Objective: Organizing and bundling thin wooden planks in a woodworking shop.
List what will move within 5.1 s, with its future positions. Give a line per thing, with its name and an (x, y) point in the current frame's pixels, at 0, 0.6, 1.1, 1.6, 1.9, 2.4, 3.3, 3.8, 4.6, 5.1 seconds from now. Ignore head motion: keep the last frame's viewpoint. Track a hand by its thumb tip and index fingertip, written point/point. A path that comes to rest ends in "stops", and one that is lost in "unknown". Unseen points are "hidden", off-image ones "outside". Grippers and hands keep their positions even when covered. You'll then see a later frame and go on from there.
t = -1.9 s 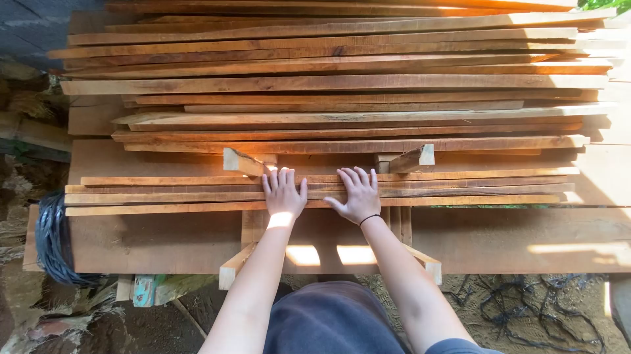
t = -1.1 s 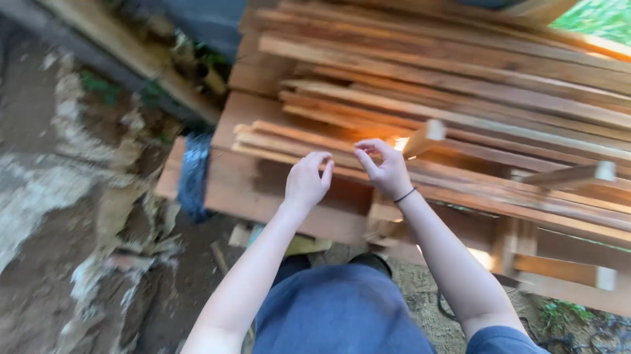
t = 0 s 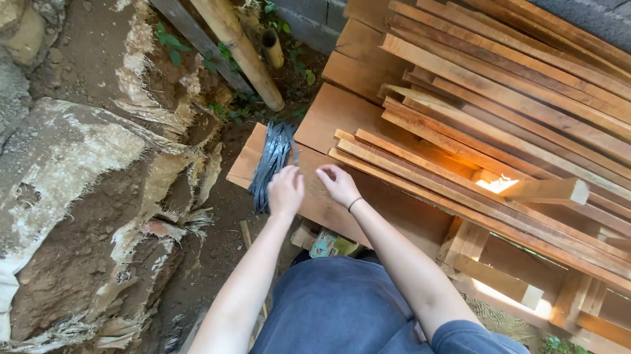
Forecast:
black plastic tie strip: (295, 160) (432, 198) (470, 218) (469, 226) (435, 240) (484, 217) (485, 179) (479, 187) (487, 187) (480, 183)
left hand: (301, 177)/(300, 170) (390, 196)/(389, 193) (431, 210)/(430, 200) (407, 202)/(410, 196) (427, 216)/(424, 214) (455, 215)/(452, 231) (498, 176)/(486, 178) (477, 191)/(473, 190) (483, 181)/(481, 182) (485, 187)/(469, 166)
right hand: (318, 173)/(318, 170) (434, 141)/(430, 139) (467, 172)/(463, 176) (459, 178)/(460, 181) (467, 175)/(464, 177) (494, 183)/(486, 176) (481, 197)/(479, 196) (489, 177)/(486, 183) (493, 174)/(489, 181) (487, 173)/(484, 180)

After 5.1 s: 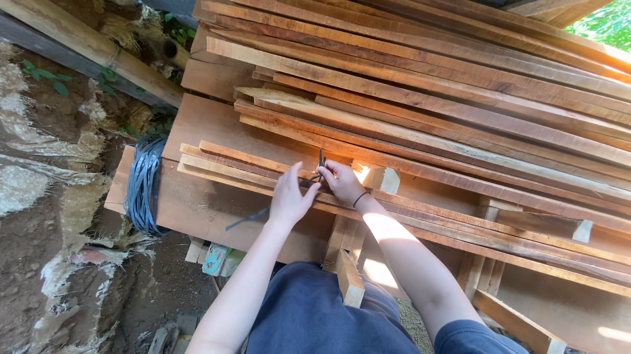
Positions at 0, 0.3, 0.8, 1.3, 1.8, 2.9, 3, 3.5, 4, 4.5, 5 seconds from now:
left hand: (317, 185)/(301, 165) (319, 177)/(319, 173) (315, 177)/(315, 179) (311, 174)/(314, 177) (318, 200)/(315, 214) (305, 198)/(303, 211) (302, 192)/(297, 206) (314, 172)/(306, 172) (322, 176)/(316, 176) (316, 195)/(316, 213) (313, 200)/(313, 220)
right hand: (320, 169)/(319, 177) (321, 165)/(320, 173) (322, 179)/(313, 173) (319, 181)/(316, 174) (325, 162)/(333, 170) (323, 163)/(318, 167) (312, 164)/(318, 176) (324, 156)/(320, 150) (308, 166)/(321, 171) (319, 174)/(323, 172) (309, 176)/(309, 182)

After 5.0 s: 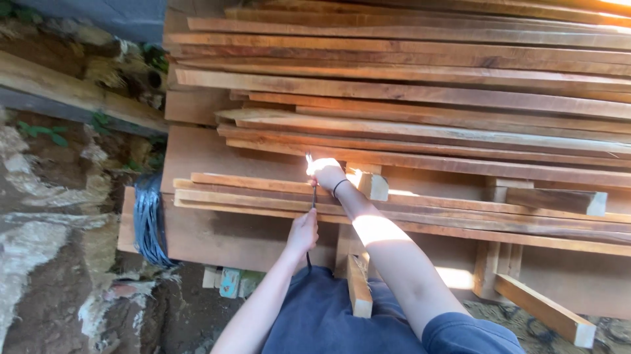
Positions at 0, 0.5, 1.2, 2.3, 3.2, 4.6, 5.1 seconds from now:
black plastic tie strip: (314, 197) (313, 194) (310, 185) stops
left hand: (313, 207)/(315, 226) (284, 182)/(288, 185) (299, 169)/(303, 172) (316, 166)/(314, 168) (309, 166)/(306, 167) (314, 163)/(313, 167) (301, 153)/(298, 155)
right hand: (309, 179)/(311, 185) (316, 169)/(314, 165) (312, 171)/(309, 173) (312, 169)/(313, 165) (314, 171)/(313, 175) (319, 170)/(313, 168) (322, 189)/(319, 189)

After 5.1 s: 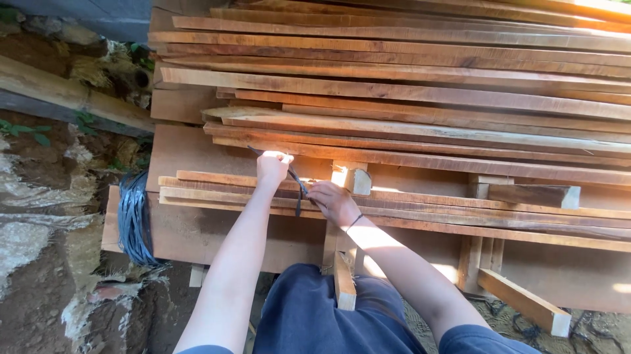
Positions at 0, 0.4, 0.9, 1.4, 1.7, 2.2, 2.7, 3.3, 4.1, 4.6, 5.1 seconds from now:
black plastic tie strip: (301, 191) (304, 189) (297, 206) stops
black plastic tie strip: hidden hidden hidden hidden hidden (134, 215) (152, 215) (176, 246) (425, 318) (429, 293) (447, 260)
left hand: (291, 158)/(288, 161) (289, 156)/(284, 152) (259, 193)/(257, 189) (179, 237)/(180, 234) (128, 250)/(130, 247) (121, 241)/(126, 236) (123, 234)/(130, 229) (135, 214)/(144, 207) (434, 292)/(437, 289) (422, 241)/(412, 233) (441, 205)/(426, 204)
right hand: (311, 195)/(308, 195) (327, 182)/(312, 166) (302, 175)/(297, 160) (199, 206)/(191, 204) (142, 235)/(139, 230) (143, 212)/(155, 208) (150, 216)/(148, 215) (176, 244)/(167, 236) (428, 302)/(418, 294) (442, 301)/(434, 296) (451, 256)/(443, 249)

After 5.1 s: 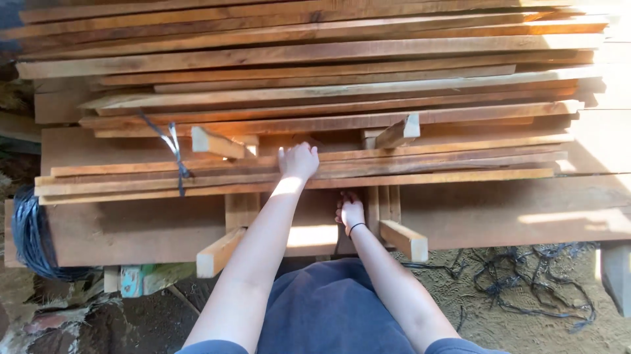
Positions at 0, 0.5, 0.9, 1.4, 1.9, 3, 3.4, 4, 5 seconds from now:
black plastic tie strip: (340, 199) (341, 204) (347, 187) (351, 169) (346, 156) (352, 162) (350, 154) (350, 163) (347, 176)
left hand: (315, 146)/(310, 151) (351, 147)/(347, 154) (351, 148)/(348, 153) (341, 147)/(338, 149) (344, 149)/(342, 155) (350, 157)/(350, 156) (348, 157)/(346, 158) (350, 154)/(348, 156) (345, 150)/(349, 155)
right hand: (347, 196)/(342, 192) (342, 196)/(333, 201) (351, 196)/(347, 201) (352, 166)/(348, 157) (340, 156)/(341, 152) (354, 151)/(359, 151) (355, 162)/(349, 147) (352, 170)/(347, 167) (347, 179)/(348, 184)

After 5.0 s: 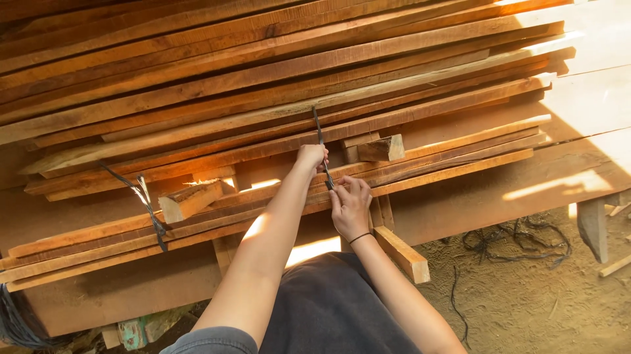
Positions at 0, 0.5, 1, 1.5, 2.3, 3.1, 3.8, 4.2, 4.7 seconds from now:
black plastic tie strip: (329, 181) (322, 180) (323, 161) (324, 157) (326, 166) (327, 169) (323, 159) (325, 169) (326, 168)
left hand: (322, 149)/(327, 153) (315, 141)/(319, 144) (309, 135)/(316, 141) (318, 148)/(332, 143) (322, 165)/(321, 161) (325, 163)/(324, 162) (323, 152)/(324, 157) (323, 149)/(322, 152) (320, 145)/(320, 146)
right hand: (330, 191)/(332, 195) (322, 187)/(321, 192) (335, 155)/(331, 152) (323, 159)/(324, 158) (322, 169)/(324, 163) (327, 167)/(328, 171) (324, 162)/(319, 157) (326, 173)/(323, 172) (326, 176)/(322, 175)

